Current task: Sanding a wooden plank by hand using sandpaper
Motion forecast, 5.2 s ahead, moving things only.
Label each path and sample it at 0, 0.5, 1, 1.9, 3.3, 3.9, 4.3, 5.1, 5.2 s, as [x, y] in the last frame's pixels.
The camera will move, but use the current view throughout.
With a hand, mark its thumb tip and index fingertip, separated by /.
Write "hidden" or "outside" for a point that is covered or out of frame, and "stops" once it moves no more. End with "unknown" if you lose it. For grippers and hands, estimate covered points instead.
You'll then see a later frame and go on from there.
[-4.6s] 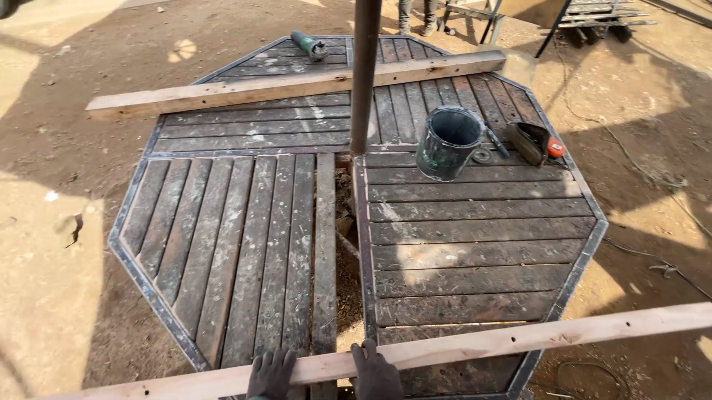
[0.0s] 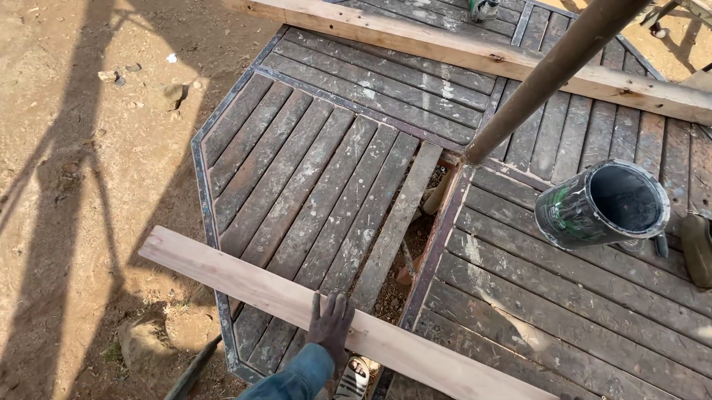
long pale wooden plank: [350, 328] [310, 313] [286, 295] [277, 282] stops
dark piece of sandpaper: hidden hidden hidden hidden [302, 332] [273, 343] [239, 361] [227, 347] [227, 347]
left hand: [341, 348]/[351, 302] [350, 343]/[358, 309] [296, 348]/[265, 312] [240, 327]/[216, 311] [250, 380]/[229, 387] [259, 369]/[243, 353] [259, 362]/[243, 351] [269, 358]/[246, 351] [262, 364]/[245, 352]

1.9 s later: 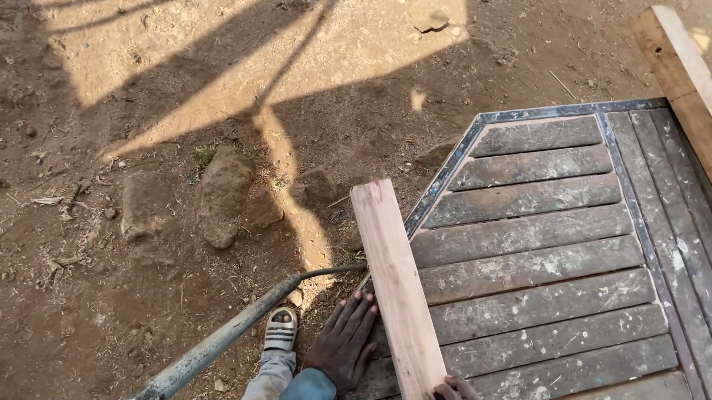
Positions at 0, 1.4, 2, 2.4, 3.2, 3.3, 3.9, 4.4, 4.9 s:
long pale wooden plank: [398, 289] [398, 289] [398, 289] [398, 289] [398, 289] [398, 289] [381, 250] [394, 250] [404, 309]
dark piece of sandpaper: hidden outside outside [365, 398] [366, 367] [365, 367] hidden hidden [330, 281]
left hand: [377, 345]/[375, 307] [331, 393]/[309, 373] outside/[364, 380] outside/[362, 374] outside/[361, 373] outside/[359, 373] [336, 178]/[359, 190] [333, 182]/[357, 188] [329, 186]/[356, 190]
right hand: [435, 392]/[437, 393] [398, 397]/[414, 391] [403, 396]/[394, 387] [351, 333]/[343, 321] [346, 302]/[342, 290] [346, 301]/[342, 289] [349, 298]/[346, 287] [344, 295]/[341, 282] [319, 216]/[321, 211]

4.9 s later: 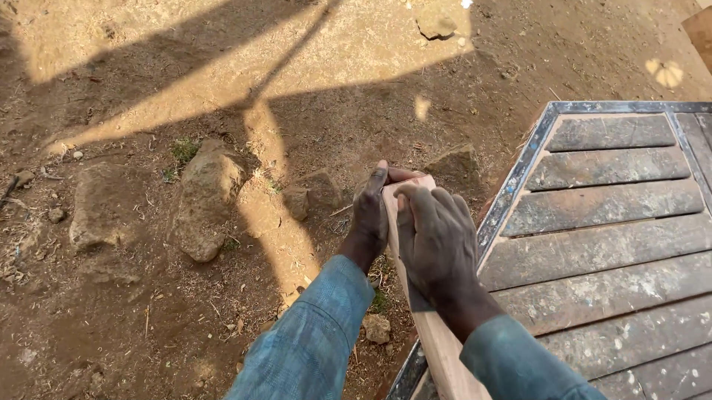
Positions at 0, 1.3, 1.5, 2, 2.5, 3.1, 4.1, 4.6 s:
long pale wooden plank: [439, 333] [437, 329] [427, 306] [439, 293] [446, 292] [450, 292] [450, 306] [448, 321]
dark piece of sandpaper: [418, 298] [423, 292] [403, 215] [414, 204] [420, 206] [410, 208] [414, 264] [428, 300]
left hand: [385, 168]/[421, 174] [377, 163]/[409, 172] [397, 185]/[380, 168] [386, 163]/[411, 177] [391, 166]/[420, 181] [393, 161]/[421, 174] [390, 171]/[410, 179] [387, 168]/[419, 181]
right hand: [400, 199]/[398, 193] [381, 194]/[386, 194] [379, 124]/[381, 126] [389, 113]/[394, 113] [381, 121]/[385, 122] [380, 118]/[379, 115] [379, 172]/[379, 166] [400, 208]/[398, 200]

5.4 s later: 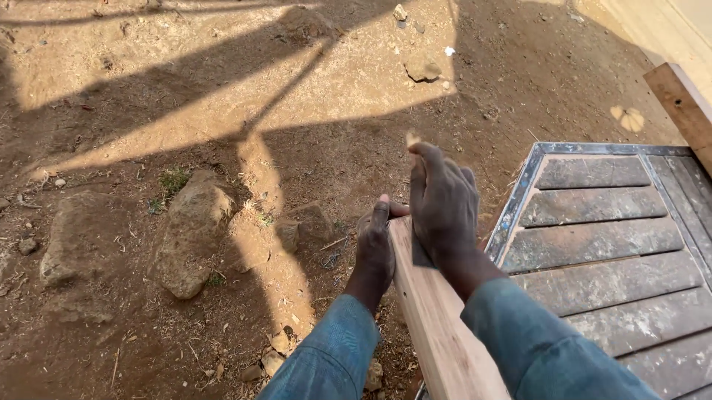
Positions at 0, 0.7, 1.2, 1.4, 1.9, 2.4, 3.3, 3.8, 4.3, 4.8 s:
long pale wooden plank: [436, 311] [415, 294] [435, 341] [436, 330] [419, 306] [440, 361] [418, 258] [420, 299] [423, 316] [434, 341]
dark piece of sandpaper: [421, 253] [440, 347] [429, 312] [425, 296] [441, 336] [411, 319] [436, 388] outside outside outside
left hand: [388, 200]/[416, 211] [378, 200]/[412, 216] [386, 200]/[411, 214] [387, 201]/[410, 214] [390, 197]/[419, 210] [391, 206]/[389, 199] [382, 201]/[411, 216] stops
right hand: [417, 161]/[413, 149] [429, 245]/[424, 233] [414, 216]/[410, 204] [403, 201]/[400, 191] [414, 239]/[411, 227] [385, 218]/[384, 209] [413, 284]/[407, 274] [433, 307]/[424, 295] [435, 328]/[428, 313] [452, 329]/[444, 317]

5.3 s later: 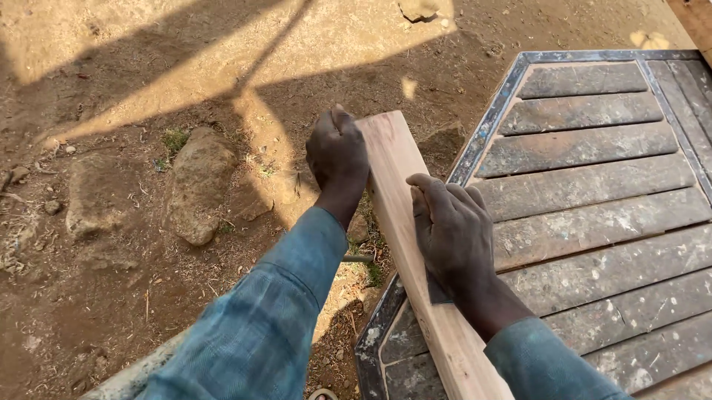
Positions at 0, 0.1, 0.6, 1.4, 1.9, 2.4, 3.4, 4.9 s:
long pale wooden plank: [409, 250] [414, 268] [444, 286] [450, 273] [434, 257] [429, 233] [427, 235] [434, 252]
dark piece of sandpaper: [437, 291] [437, 293] [499, 368] hidden hidden hidden hidden hidden
left hand: [337, 106]/[345, 123] [412, 119]/[413, 116] [412, 150]/[422, 126] [420, 144]/[420, 137] [399, 134]/[411, 125] [388, 133]/[410, 129] [378, 135]/[397, 124] [380, 125]/[399, 127]
right hand: [414, 189]/[411, 181] [423, 194]/[419, 183] [510, 297]/[500, 271] [472, 331]/[460, 312] [444, 295]/[429, 287] [441, 271]/[426, 258] [431, 284]/[419, 268] [481, 265]/[465, 252]

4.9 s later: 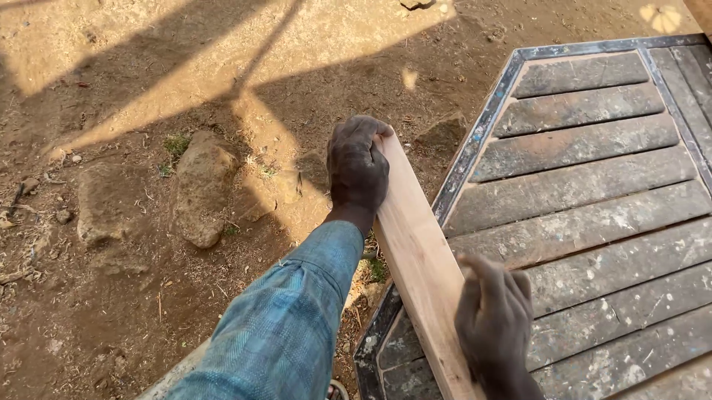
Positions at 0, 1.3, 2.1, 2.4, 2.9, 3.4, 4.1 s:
long pale wooden plank: [425, 264] [426, 262] [415, 264] [427, 263] [429, 271] stops
right hand: [474, 271]/[457, 260] [517, 305]/[510, 287] [448, 205]/[438, 191] [442, 287]/[434, 271] [469, 365]/[460, 340] unknown

